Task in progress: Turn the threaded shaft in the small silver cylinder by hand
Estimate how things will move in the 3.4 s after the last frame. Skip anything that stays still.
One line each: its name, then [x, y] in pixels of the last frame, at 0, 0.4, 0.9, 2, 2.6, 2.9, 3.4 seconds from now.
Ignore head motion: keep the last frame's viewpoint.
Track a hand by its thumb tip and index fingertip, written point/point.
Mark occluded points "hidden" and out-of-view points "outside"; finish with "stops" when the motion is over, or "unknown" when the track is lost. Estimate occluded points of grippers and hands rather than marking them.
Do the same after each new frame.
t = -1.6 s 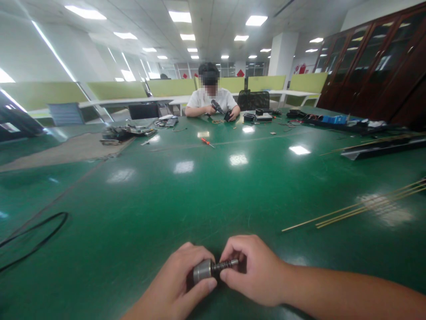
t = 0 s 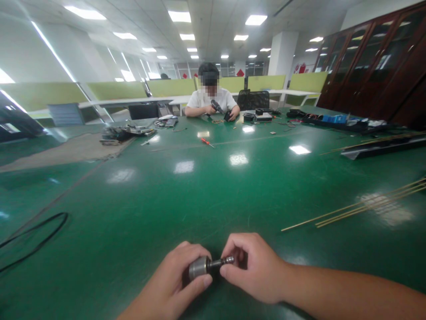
right hand: [224, 274]/[225, 269] [224, 274]/[225, 269] [225, 274]/[226, 269] [226, 268]/[228, 266] stops

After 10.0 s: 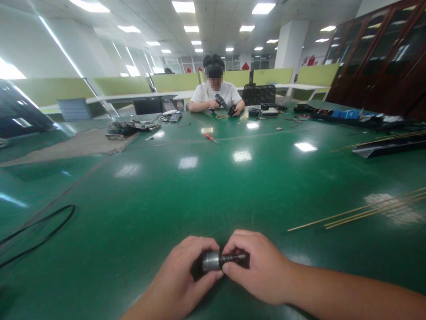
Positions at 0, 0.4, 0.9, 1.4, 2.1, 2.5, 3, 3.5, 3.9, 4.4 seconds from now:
left hand: [217, 269]/[219, 256] [218, 268]/[219, 257] [217, 268]/[219, 257] [216, 267]/[217, 257] [215, 267]/[216, 257] [213, 267]/[215, 257] [213, 267]/[215, 256] [212, 267]/[213, 255] stops

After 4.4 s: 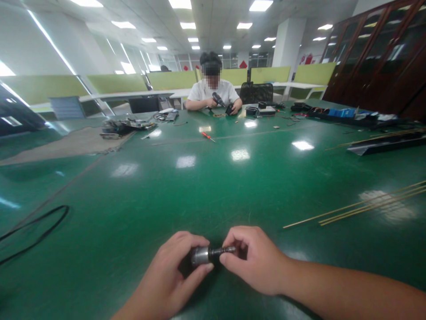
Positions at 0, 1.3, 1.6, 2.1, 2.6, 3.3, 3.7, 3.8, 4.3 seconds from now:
small silver cylinder with threaded shaft: [208, 254] [205, 252] [204, 252] [202, 252] stops
left hand: [207, 262]/[208, 250] [203, 260]/[204, 247] [202, 260]/[203, 248] [200, 260]/[202, 246] [200, 260]/[201, 246] stops

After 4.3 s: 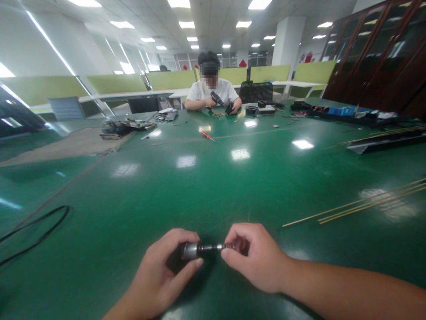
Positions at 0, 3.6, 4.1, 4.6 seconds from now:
small silver cylinder with threaded shaft: [199, 250] hidden hidden [170, 251]
right hand: [224, 255]/[229, 257] outside outside [225, 263]/[216, 223]

